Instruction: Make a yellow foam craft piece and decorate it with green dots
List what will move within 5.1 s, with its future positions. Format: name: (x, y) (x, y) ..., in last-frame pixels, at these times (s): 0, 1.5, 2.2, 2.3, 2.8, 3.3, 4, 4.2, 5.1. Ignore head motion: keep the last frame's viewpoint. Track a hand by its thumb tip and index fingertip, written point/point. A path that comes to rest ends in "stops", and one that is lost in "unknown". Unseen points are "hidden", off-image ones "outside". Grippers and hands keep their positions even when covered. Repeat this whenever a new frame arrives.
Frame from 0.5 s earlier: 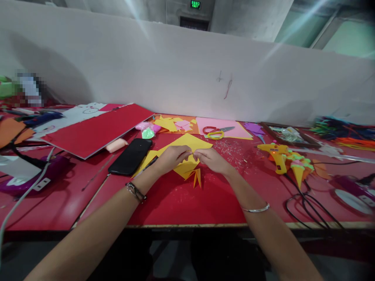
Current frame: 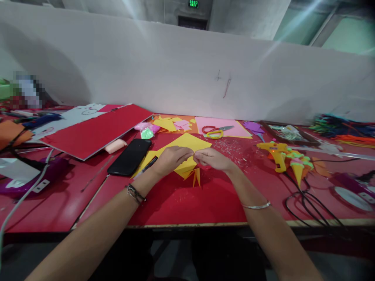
yellow fringed cutout: (196, 177) (194, 161) (174, 142) (174, 142) (171, 143) (187, 144) (190, 147) stops
thin wooden stick: hidden (235, 157) (233, 156) (233, 156) (231, 155) (217, 155) (214, 154) (210, 154) (208, 151)
left hand: (192, 155)/(192, 155) (190, 162)/(186, 165) (178, 146)/(176, 142) (178, 146)/(176, 142) (178, 142)/(181, 143) (181, 151)/(190, 142) (187, 151)/(189, 140) (188, 149)/(184, 159) (191, 154)/(183, 155)
right hand: (195, 154)/(198, 164) (207, 147)/(207, 149) (204, 150)/(205, 151) (203, 150)/(203, 152) (202, 151)/(202, 152) (194, 150)/(194, 153) (195, 149)/(196, 155) (193, 151)/(195, 156) (190, 155)/(192, 152)

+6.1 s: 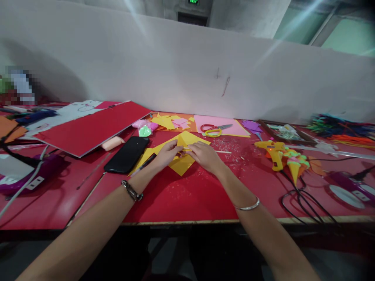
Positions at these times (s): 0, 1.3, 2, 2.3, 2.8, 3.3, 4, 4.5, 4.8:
yellow fringed cutout: (185, 149) (184, 148) (186, 151) (187, 154) (187, 150) (192, 158) (190, 158) (187, 153) (191, 156)
left hand: (184, 147)/(183, 149) (186, 148)/(182, 155) (186, 146)/(185, 155) (187, 152)/(185, 160) (186, 145)/(183, 156) (192, 158)/(188, 160) (193, 164)/(185, 163) (187, 148)/(182, 160) (190, 156)/(183, 159)
right hand: (186, 152)/(187, 151) (188, 151)/(188, 153) (189, 154)/(192, 160) (191, 156)/(194, 166) (188, 153)/(191, 155) (193, 159)/(195, 164) (193, 160)/(195, 169) (190, 154)/(187, 157) (192, 155)/(192, 163)

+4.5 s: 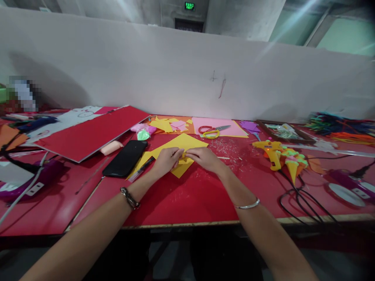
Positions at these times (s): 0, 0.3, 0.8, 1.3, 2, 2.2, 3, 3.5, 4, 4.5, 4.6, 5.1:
yellow fringed cutout: (184, 155) (189, 158) (187, 158) (174, 149) (178, 145) (182, 145) stops
thin wooden stick: (209, 156) (205, 155) (200, 153) (196, 151) (221, 155) stops
left hand: (184, 150)/(179, 162) (187, 158)/(181, 161) (186, 162)/(180, 159) (178, 151)/(176, 147) (176, 142)/(179, 148) (180, 144)/(181, 148) (183, 147)/(183, 144) (183, 150)/(183, 143) (182, 149)/(183, 143) (183, 151)/(183, 144) (182, 151)/(183, 144) (165, 144)/(172, 141)
right hand: (187, 156)/(184, 159) (189, 158)/(190, 165) (190, 160)/(192, 167) (194, 153)/(199, 157) (195, 144)/(194, 146) (185, 150)/(184, 150) (187, 148)/(184, 149) (188, 148)/(187, 149) stops

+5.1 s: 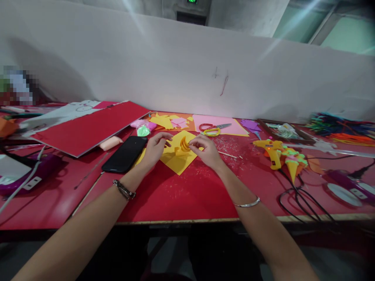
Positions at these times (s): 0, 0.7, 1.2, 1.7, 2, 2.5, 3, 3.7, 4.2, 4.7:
yellow fringed cutout: (179, 153) (179, 152) (177, 147) (179, 147) (180, 146) (177, 145) (176, 147) (179, 163) (180, 164) (179, 162)
yellow fringed cutout: (185, 144) (193, 147) (192, 146) (187, 147) (185, 146) (186, 149) (192, 150) stops
left hand: (166, 141)/(173, 137) (182, 154)/(182, 148) (174, 148)/(178, 142) (176, 146)/(176, 143) (176, 147)/(177, 143) (172, 141)/(171, 138) (176, 148)/(174, 136) (172, 151)/(177, 148) (182, 166)/(172, 156) (178, 165)/(174, 154)
right hand: (190, 146)/(189, 146) (199, 149)/(197, 150) (197, 142)/(195, 142) (185, 150)/(189, 144) (187, 149)/(188, 143) (187, 150)/(185, 148) (191, 145)/(189, 139) (195, 145)/(191, 149) stops

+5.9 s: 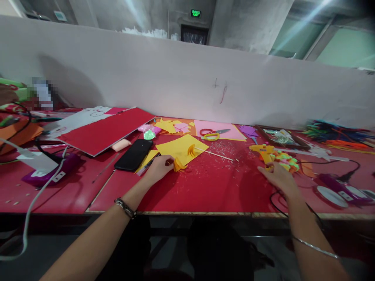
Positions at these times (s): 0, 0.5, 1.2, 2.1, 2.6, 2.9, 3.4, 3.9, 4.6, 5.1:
yellow fringed cutout: (179, 165) (178, 160) (182, 152) (187, 157) stops
yellow hot glue gun: (265, 152) (264, 151) (220, 139) (211, 146) (211, 146) (211, 146) (211, 146) (211, 146) (211, 145) (214, 145)
left hand: (173, 164)/(175, 162) (173, 159)/(174, 160) (178, 152)/(178, 155) (183, 156)/(183, 160) stops

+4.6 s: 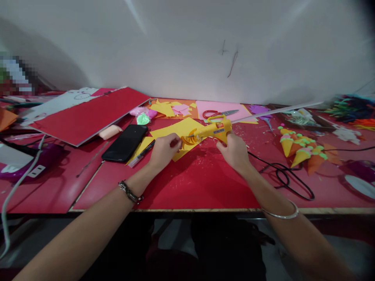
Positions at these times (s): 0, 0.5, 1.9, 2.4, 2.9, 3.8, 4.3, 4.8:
yellow fringed cutout: (187, 141) (188, 141) (177, 148) (177, 152) (180, 155) (184, 164) (185, 163) (187, 162)
yellow fringed cutout: (192, 135) (192, 135) (192, 135) (192, 136) (196, 144) (191, 162) (192, 162) (193, 160)
yellow hot glue gun: (216, 130) (220, 129) (262, 134) stops
left hand: (181, 143)/(180, 146) (181, 143)/(180, 146) (169, 145)/(170, 147) (169, 149)/(169, 151) (172, 150)/(174, 151) (181, 155)/(186, 155) stops
right hand: (220, 142)/(222, 139) (220, 140)/(225, 135) (261, 145)/(272, 144) (194, 136)/(198, 133) (201, 143)/(198, 142) (195, 159)/(190, 160) (194, 157)/(192, 160) (196, 155)/(192, 156)

